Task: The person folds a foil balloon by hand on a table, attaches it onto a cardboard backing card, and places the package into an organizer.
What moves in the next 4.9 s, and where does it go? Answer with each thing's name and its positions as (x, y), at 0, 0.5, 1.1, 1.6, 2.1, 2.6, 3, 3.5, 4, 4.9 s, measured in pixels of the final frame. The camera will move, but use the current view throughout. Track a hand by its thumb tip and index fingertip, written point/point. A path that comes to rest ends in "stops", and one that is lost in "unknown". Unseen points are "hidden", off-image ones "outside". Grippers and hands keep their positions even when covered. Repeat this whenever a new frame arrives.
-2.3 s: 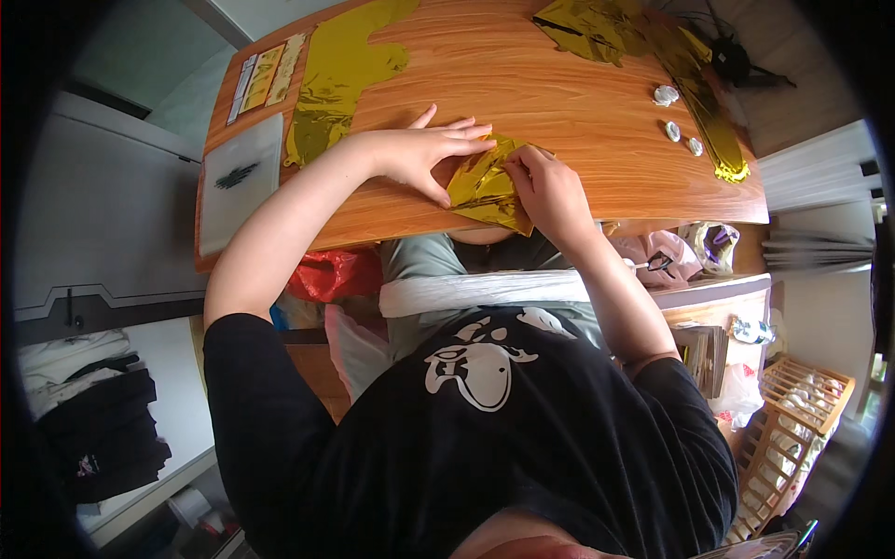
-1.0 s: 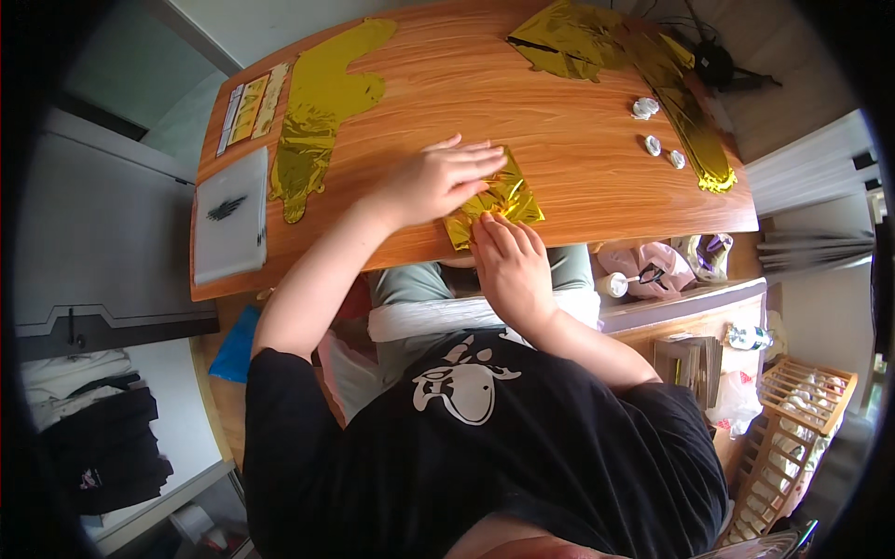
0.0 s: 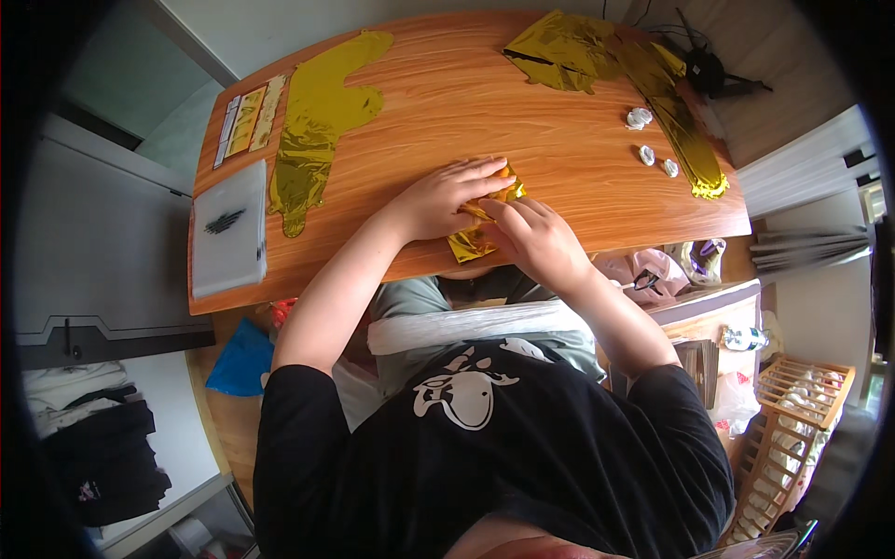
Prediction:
left hand: (470, 217)/(513, 178) (487, 194)/(510, 165) (481, 179)/(499, 154) (481, 177)/(497, 152) (475, 193)/(498, 160) (470, 200)/(505, 170) (481, 197)/(506, 165) (471, 211)/(510, 177) (491, 231)/(511, 185) (491, 222)/(510, 189)
right hand: (498, 231)/(485, 204) (522, 204)/(534, 179) (498, 194)/(512, 182) (492, 186)/(508, 175) (498, 195)/(499, 186) (524, 213)/(525, 191) (521, 208)/(515, 187) (537, 222)/(540, 204) (536, 230)/(530, 214) (512, 264)/(524, 226)

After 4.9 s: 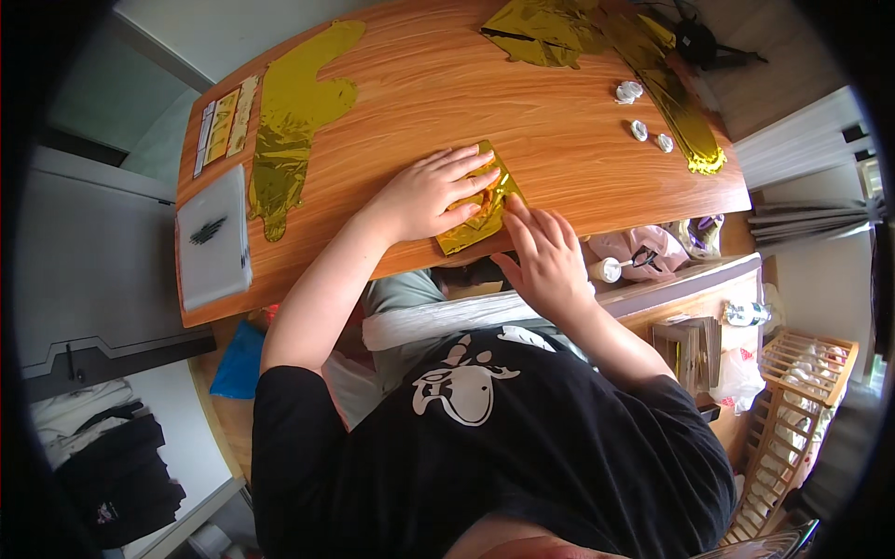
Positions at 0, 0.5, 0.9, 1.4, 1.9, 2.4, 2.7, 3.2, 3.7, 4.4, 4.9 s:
folded gold foil balloon: (480, 203) (477, 204) (479, 208) (471, 205) (468, 204) (459, 202) (463, 202) (463, 198) (466, 195) (460, 199) (458, 198)
left hand: (478, 209)/(496, 173) (471, 209)/(499, 169) (467, 213)/(501, 161) (462, 197)/(481, 149) (458, 188)/(467, 157) (429, 210)/(410, 198) (435, 188)/(408, 177) (432, 169)/(402, 163) (436, 168)/(414, 155) (431, 190)/(400, 172) (434, 210)/(411, 186)
right hand: (503, 252)/(513, 211) (506, 234)/(510, 199) (520, 196)/(505, 181) (506, 208)/(491, 192) (487, 200)/(478, 175) (482, 196)/(479, 176) (483, 190)/(484, 175) (481, 180)/(488, 171) unknown

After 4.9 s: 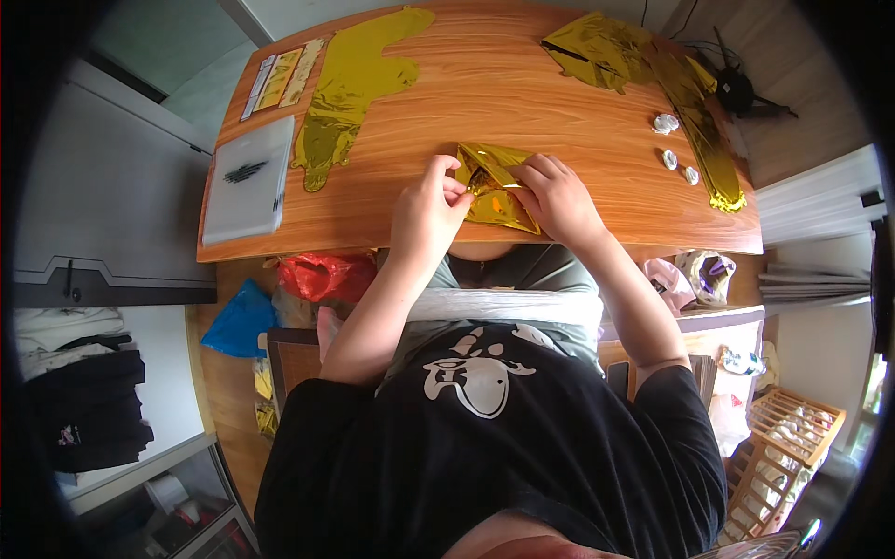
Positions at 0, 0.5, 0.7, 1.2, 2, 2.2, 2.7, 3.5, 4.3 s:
left hand: (472, 193)/(455, 167) (471, 193)/(478, 174) (468, 194)/(472, 174) (462, 225)/(455, 217) (460, 261)/(468, 228) (465, 262)/(475, 227) (468, 264)/(470, 224) (472, 263)/(452, 214) (474, 258)/(456, 212)
right hand: (517, 191)/(513, 171) (518, 190)/(505, 161) (515, 201)/(495, 172) (494, 189)/(496, 181) (479, 198)/(460, 189) (478, 197)/(459, 189) (477, 196)/(461, 187) (476, 200)/(460, 193) (474, 206)/(461, 197)

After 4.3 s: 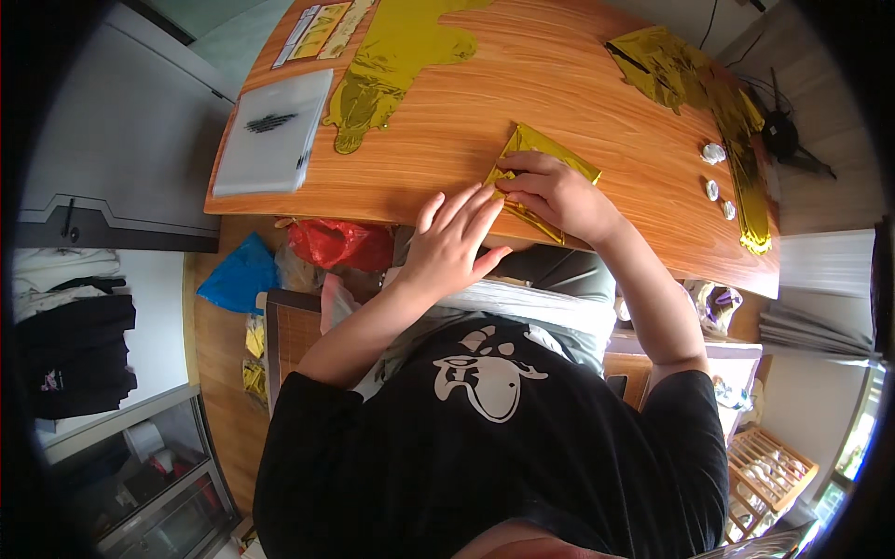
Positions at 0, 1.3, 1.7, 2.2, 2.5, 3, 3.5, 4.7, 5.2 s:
folded gold foil balloon: (543, 180) (542, 193) (564, 218) (569, 219) (572, 217) (611, 149) (589, 142) (599, 140) (606, 139)
cardboard backing card: (323, 31) (323, 31) (321, 29) (321, 30) (316, 8) (529, 120) (560, 213) (555, 216) (562, 210)
left hand: (505, 250)/(496, 200) (475, 225)/(486, 202) (354, 34)/(339, 22) (354, 28)/(350, 28) (327, 8)/outside (457, 95)/(463, 71) (517, 160)/(524, 149) (519, 145)/(526, 138) (498, 136)/(502, 125)
right hand: (516, 197)/(503, 186) (530, 242)/(519, 214) (559, 255)/(549, 245) (558, 258)/(554, 246) (566, 253)/(560, 244) (652, 165)/(625, 141) (626, 161)/(611, 141) (633, 162)/(618, 144) (638, 162)/(623, 144)

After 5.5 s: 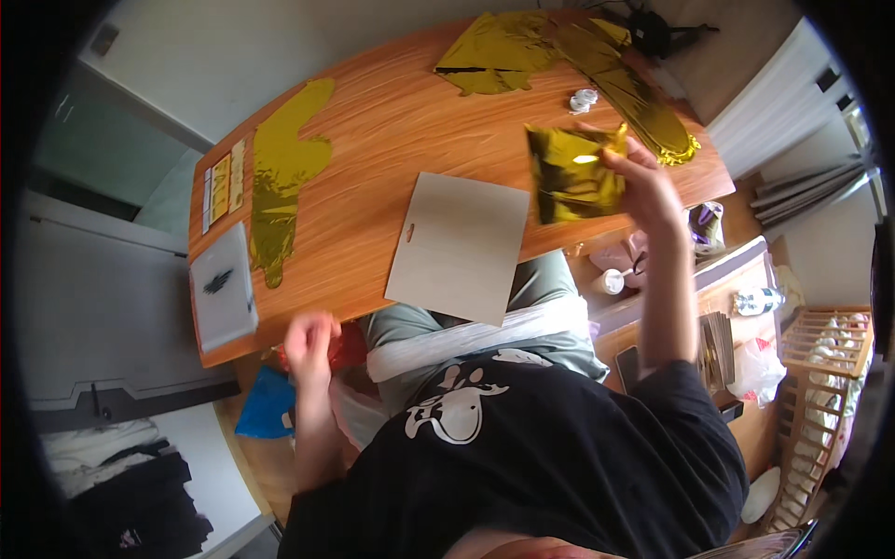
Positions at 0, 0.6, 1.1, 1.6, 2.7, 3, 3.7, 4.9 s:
folded gold foil balloon: (576, 173) (652, 180) (642, 226) (521, 218) (463, 203) (461, 206) (465, 231) (464, 229)
cardboard backing card: (459, 246) (459, 246) (459, 246) (459, 246) (454, 227) stops
left hand: (326, 321)/(324, 313) (318, 372)/(318, 370) (321, 352)/(317, 347) (394, 359)/(386, 351) (476, 286)/(428, 241) (474, 287)/(435, 242) (460, 283)/(416, 225) (440, 277)/(430, 198)
right hand: (605, 155)/(588, 140) (661, 156)/(654, 149) (650, 198)/(639, 191) (533, 193)/(515, 192) (481, 179)/(484, 145) (467, 203)/(445, 168) (464, 257)/(443, 208) (510, 264)/(473, 182)

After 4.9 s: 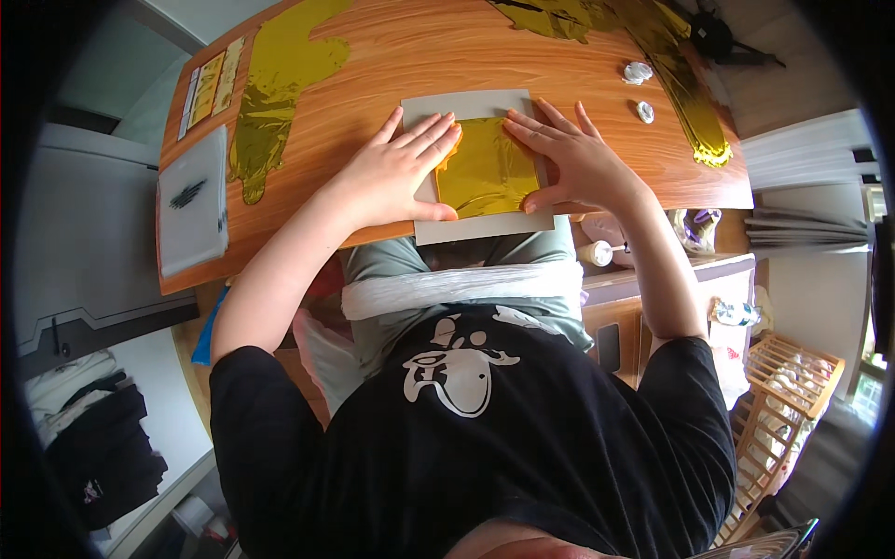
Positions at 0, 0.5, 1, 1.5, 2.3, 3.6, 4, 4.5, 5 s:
left hand: (448, 214)/(456, 125) (441, 218)/(472, 145) (446, 221)/(467, 142) (447, 228)/(472, 187) (478, 210)/(465, 140) (427, 133)/(439, 115) (430, 131)/(429, 124) (432, 124)/(425, 130) (431, 127)/(419, 127)
right hand: (528, 215)/(507, 119) (541, 218)/(515, 105) (456, 187)/(468, 116) (450, 211)/(470, 123) (455, 236)/(476, 117) (435, 213)/(491, 116) stops

